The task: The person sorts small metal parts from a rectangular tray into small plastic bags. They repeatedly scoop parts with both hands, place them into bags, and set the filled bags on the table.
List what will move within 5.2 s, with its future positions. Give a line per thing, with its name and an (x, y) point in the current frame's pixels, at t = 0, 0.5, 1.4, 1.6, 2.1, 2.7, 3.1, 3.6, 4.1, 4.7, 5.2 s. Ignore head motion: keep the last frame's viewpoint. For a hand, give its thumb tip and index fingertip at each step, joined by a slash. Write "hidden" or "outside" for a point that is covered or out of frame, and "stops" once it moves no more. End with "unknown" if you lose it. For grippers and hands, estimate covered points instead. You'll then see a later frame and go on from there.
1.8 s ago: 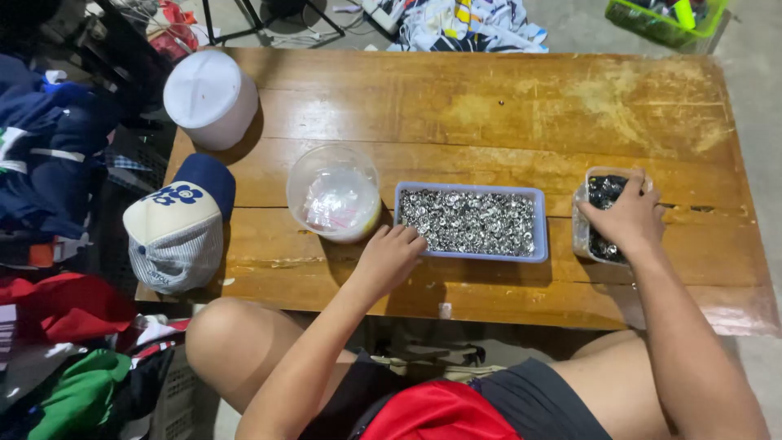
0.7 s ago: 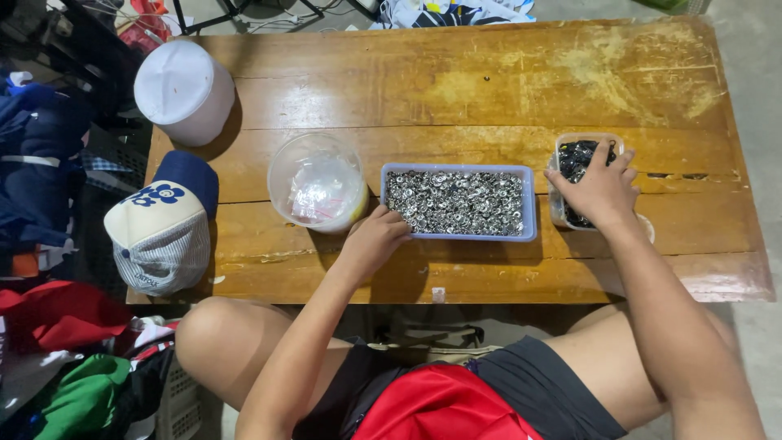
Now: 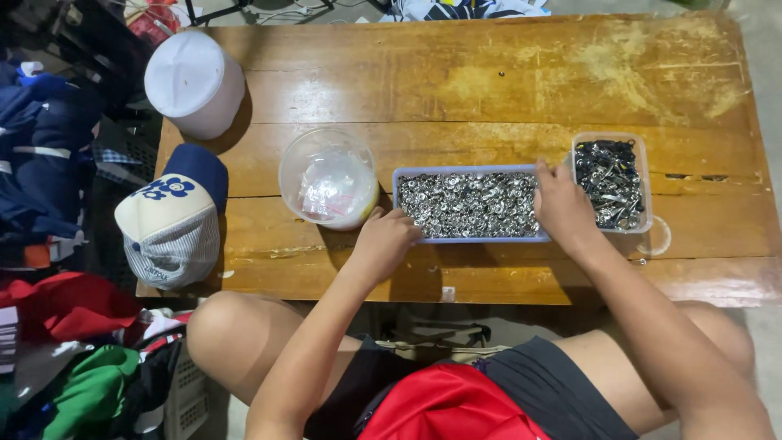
small clear plastic bag: hidden hidden (338, 188) (435, 210) (458, 204) (453, 203) (445, 207) (460, 227) stops
left hand: (414, 245)/(412, 245) (418, 245)/(420, 235) (343, 173)/(344, 173) (424, 218)/(426, 213) (457, 231)/(441, 207) (453, 229)/(454, 228) (460, 235)/(456, 235) (450, 248)/(467, 216) (463, 250)/(461, 203) (462, 244)/(459, 202) (459, 242)/(459, 203)
right hand: (535, 195)/(537, 163) (536, 203)/(538, 174) (521, 196)/(537, 160) (473, 232)/(466, 200) (479, 216)/(477, 208) (462, 228)/(464, 220) (464, 228)/(461, 226) (469, 228)/(464, 223) (468, 226)/(463, 212) (467, 225)/(457, 220) (460, 236)/(455, 224)

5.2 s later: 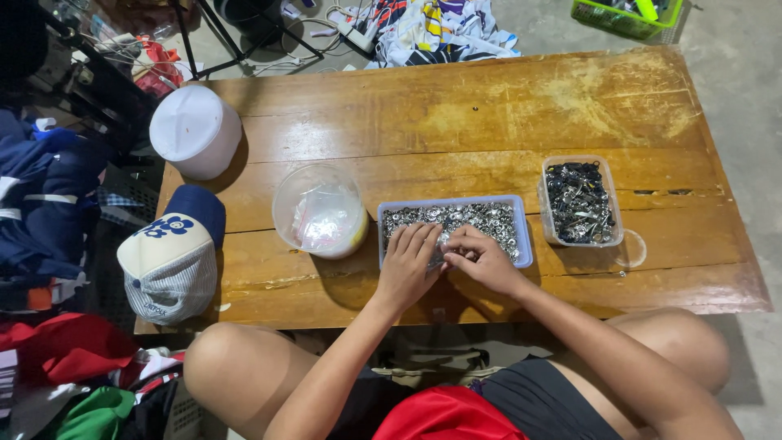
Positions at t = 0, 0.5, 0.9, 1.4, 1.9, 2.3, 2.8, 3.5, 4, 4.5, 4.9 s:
small clear plastic bag: (441, 248) (443, 252) (447, 250) (447, 253) (440, 239) (443, 233) (443, 252) (410, 230) (413, 230) (431, 244) (439, 241)
left hand: (446, 264)/(441, 226) (439, 264)/(444, 232) (446, 267)/(448, 233) (433, 262)/(446, 253) (447, 254)/(433, 217) (447, 255)/(434, 215) (449, 262)/(446, 232) (429, 244)/(408, 204) (430, 241)/(414, 208) (443, 255)/(436, 219) (448, 253)/(441, 219)
right hand: (446, 257)/(441, 247) (441, 267)/(435, 255) (442, 264)/(436, 259) (439, 273)/(435, 271) (461, 242)/(448, 240) (454, 247)/(442, 240) (443, 264)/(436, 262) (464, 247)/(456, 233) (475, 237)/(466, 236) (463, 236)/(454, 233) (454, 239)/(446, 233)

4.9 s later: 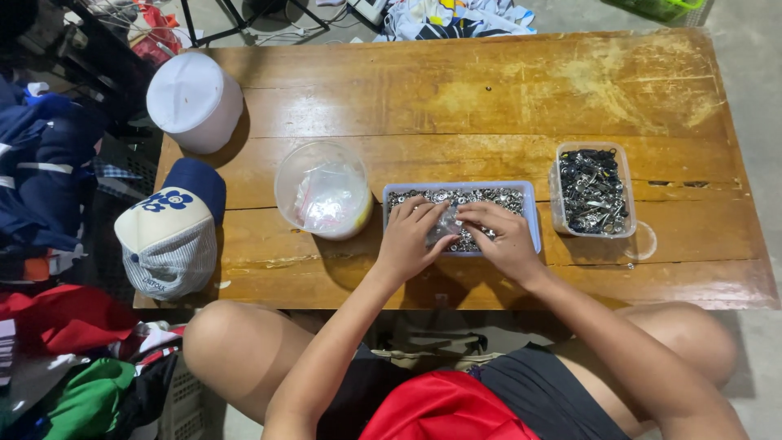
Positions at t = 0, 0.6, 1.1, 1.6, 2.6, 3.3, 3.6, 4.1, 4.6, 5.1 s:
small clear plastic bag: (446, 225) (442, 225) (393, 212) (399, 207) (422, 210) (452, 230) (455, 228) (451, 230) (449, 234) (417, 210)
left hand: (455, 237)/(448, 201) (457, 233)/(452, 198) (360, 189)/(395, 174) (386, 196)/(409, 176) (440, 220)/(429, 188) (461, 242)/(456, 208) (462, 242)/(455, 206) (460, 240)/(451, 206) (456, 244)/(451, 209) (434, 212)/(429, 183)
right hand: (462, 223)/(454, 217) (481, 218)/(460, 215) (464, 246)/(456, 233) (478, 227)/(468, 223) (488, 213)/(481, 200) (471, 231)/(462, 218) (470, 226)/(458, 214) (481, 228)/(449, 220) (466, 231)/(438, 218) (479, 210)/(465, 193)

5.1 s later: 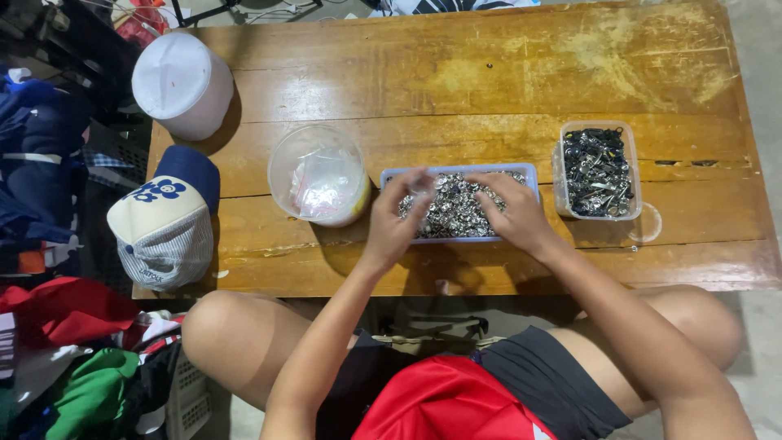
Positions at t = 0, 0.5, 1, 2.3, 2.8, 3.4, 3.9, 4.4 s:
small clear plastic bag: (415, 196) (390, 193) (389, 193) (443, 212) (446, 213) (394, 199) (393, 190) (391, 193)
left hand: (432, 197)/(427, 167) (378, 181)/(385, 150) (366, 172)/(393, 153) (457, 222)/(454, 188) (459, 224)/(458, 190) (365, 177)/(393, 159) (414, 212)/(388, 153) (401, 200)/(392, 156)
right hand: (479, 195)/(464, 177) (470, 213)/(461, 205) (479, 200)/(471, 195) (471, 205)/(449, 207) (468, 206)/(458, 201) (463, 211)/(456, 192) (473, 204)/(462, 201) (472, 200)/(466, 190)

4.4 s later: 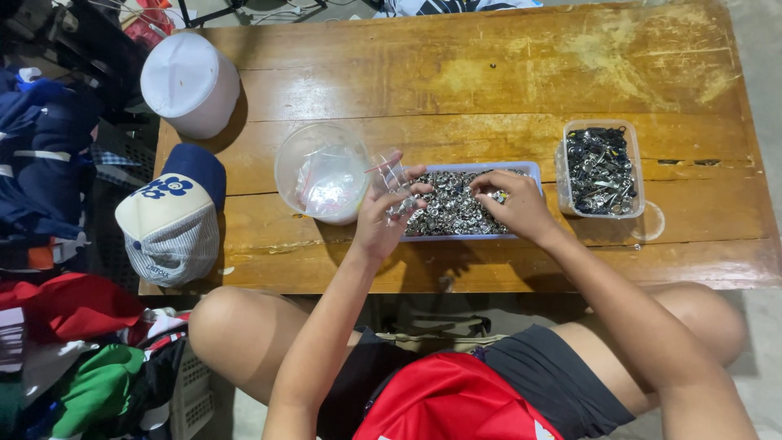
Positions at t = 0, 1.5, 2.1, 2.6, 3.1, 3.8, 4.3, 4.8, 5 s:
small clear plastic bag: (396, 189) (450, 212) (452, 212) (454, 211) (406, 194) (404, 188) (411, 200) (420, 190) (434, 195)
left hand: (406, 196)/(397, 153) (465, 228)/(462, 189) (462, 226)/(460, 191) (464, 226)/(461, 190) (376, 179)/(407, 160) (422, 199)/(417, 161) (394, 179)/(419, 163) (412, 187)/(432, 169) (448, 209)/(434, 166)
right hand: (476, 197)/(470, 187) (472, 210)/(467, 205) (468, 209)/(463, 209) (478, 200)/(461, 201) (469, 211)/(459, 199) (476, 201)/(469, 195) (491, 189)/(482, 182) stops

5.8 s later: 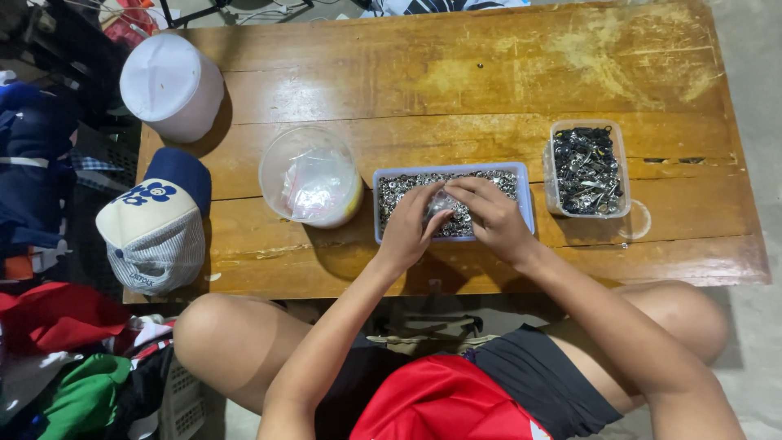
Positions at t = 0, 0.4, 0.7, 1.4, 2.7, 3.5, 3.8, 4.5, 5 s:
small clear plastic bag: (441, 205) (443, 208) (446, 212) (406, 198) (394, 197) (409, 191) (416, 196) (444, 211) (447, 211)
left hand: (451, 212)/(444, 180) (450, 213)/(446, 182) (452, 218)/(448, 188) (375, 178)/(402, 159) (372, 178)/(403, 161) (422, 200)/(408, 161) (435, 210)/(418, 168) (457, 228)/(449, 189) (458, 226)/(452, 188)
right hand: (468, 195)/(443, 189) (457, 199)/(436, 193) (454, 201)/(432, 194) (461, 202)/(453, 186) (460, 203)/(455, 194) (490, 188)/(474, 189) (493, 186)/(479, 186) (496, 214)/(468, 188) (488, 211)/(460, 195)

